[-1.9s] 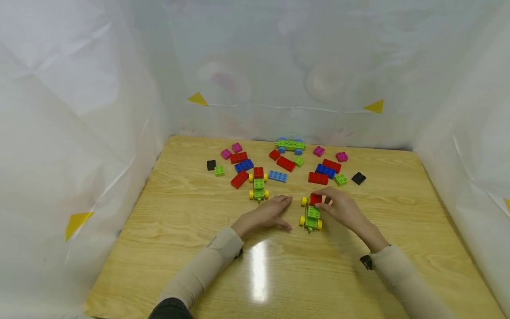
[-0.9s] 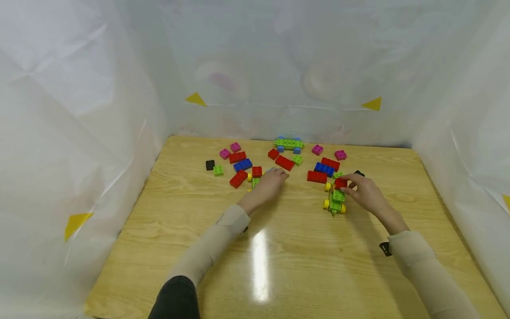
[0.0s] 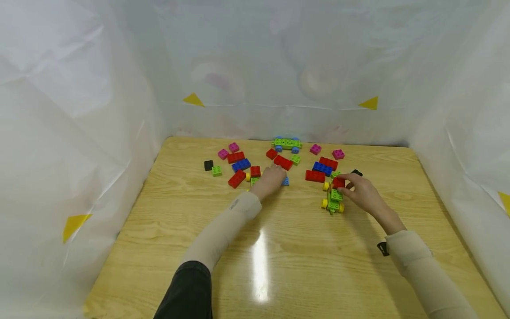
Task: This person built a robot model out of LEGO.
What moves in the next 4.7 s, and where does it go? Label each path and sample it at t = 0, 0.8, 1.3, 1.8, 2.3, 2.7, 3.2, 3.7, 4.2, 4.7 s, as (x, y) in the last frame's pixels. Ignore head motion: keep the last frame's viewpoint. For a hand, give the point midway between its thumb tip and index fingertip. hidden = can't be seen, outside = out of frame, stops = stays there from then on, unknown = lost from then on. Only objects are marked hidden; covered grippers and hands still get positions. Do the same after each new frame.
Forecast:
light blue flat brick: (282, 180) (286, 202) (284, 208) stops
red 2x4 brick: (315, 176) (315, 176) (315, 176) (315, 176) (315, 176) (311, 175) (310, 175) (306, 178) (303, 180) (300, 179)
left hand: (283, 178) (286, 199) (284, 208) stops
right hand: (341, 183) (339, 183) (339, 176) (336, 171) (313, 173) (314, 175) (314, 176) (309, 178) (305, 181) (300, 181)

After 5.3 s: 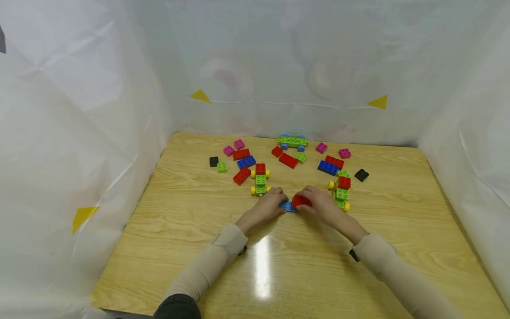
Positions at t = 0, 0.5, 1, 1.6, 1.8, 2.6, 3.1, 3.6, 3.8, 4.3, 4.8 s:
left hand: (289, 207) (291, 208) (291, 207) (291, 207) (291, 207) (290, 207) (291, 207) (292, 207) (291, 206) (257, 176) (248, 173)

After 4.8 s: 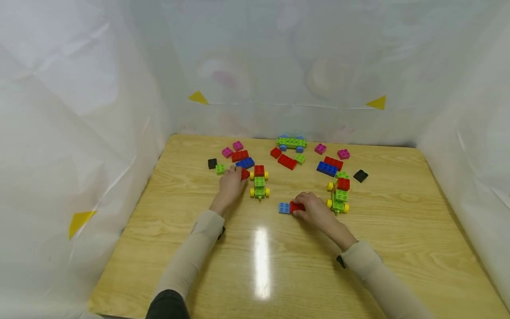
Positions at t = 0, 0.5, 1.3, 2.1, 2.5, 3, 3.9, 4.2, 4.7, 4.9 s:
red 2x4 brick: (243, 175) (239, 174) (271, 195) (283, 209) stops
left hand: (247, 175) (241, 173) (276, 195) (288, 209) (290, 209) (290, 210) (288, 209) (283, 200) (232, 174) (227, 170)

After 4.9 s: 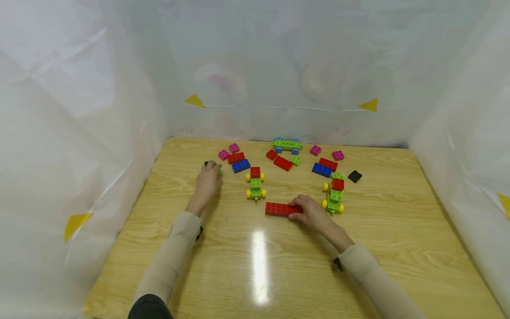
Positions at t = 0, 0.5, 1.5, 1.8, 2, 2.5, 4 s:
lime green square brick: (219, 172) (221, 173) (219, 174) (226, 173) (233, 175) (265, 195) (281, 207)
left hand: (224, 172) (224, 173) (222, 174) (230, 174) (238, 176) (271, 196) (286, 207)

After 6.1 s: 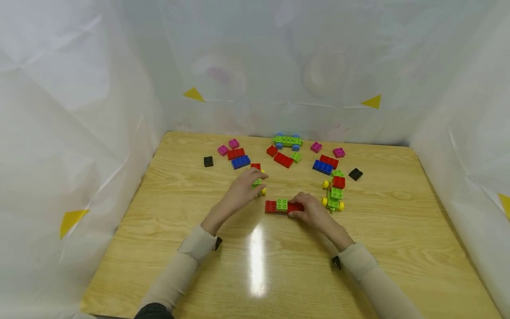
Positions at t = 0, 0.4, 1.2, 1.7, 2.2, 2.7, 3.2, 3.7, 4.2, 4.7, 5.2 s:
black square piece: (208, 161) (208, 161) (210, 163) (210, 167) (210, 169) (222, 176) (256, 200) (263, 202) stops
left hand: (268, 182) (224, 167) (213, 162) (212, 166) (213, 169) (227, 177) (262, 199) (270, 203) stops

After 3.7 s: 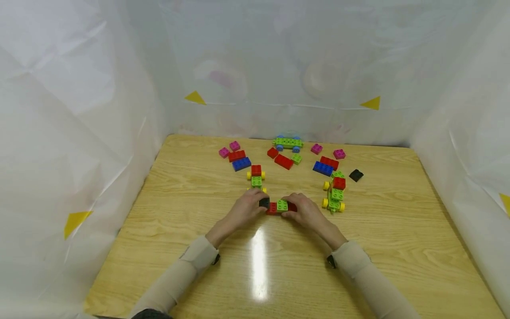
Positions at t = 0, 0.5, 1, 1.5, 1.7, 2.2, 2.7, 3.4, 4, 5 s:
left hand: (270, 204) (271, 205) (272, 205) (272, 206) (272, 206) (273, 206) (273, 206) (273, 206) (283, 206) (286, 206)
right hand: (284, 207) (284, 208) (284, 208) (283, 208) (284, 207) (284, 207) (284, 207) (284, 207) (283, 207) (340, 173)

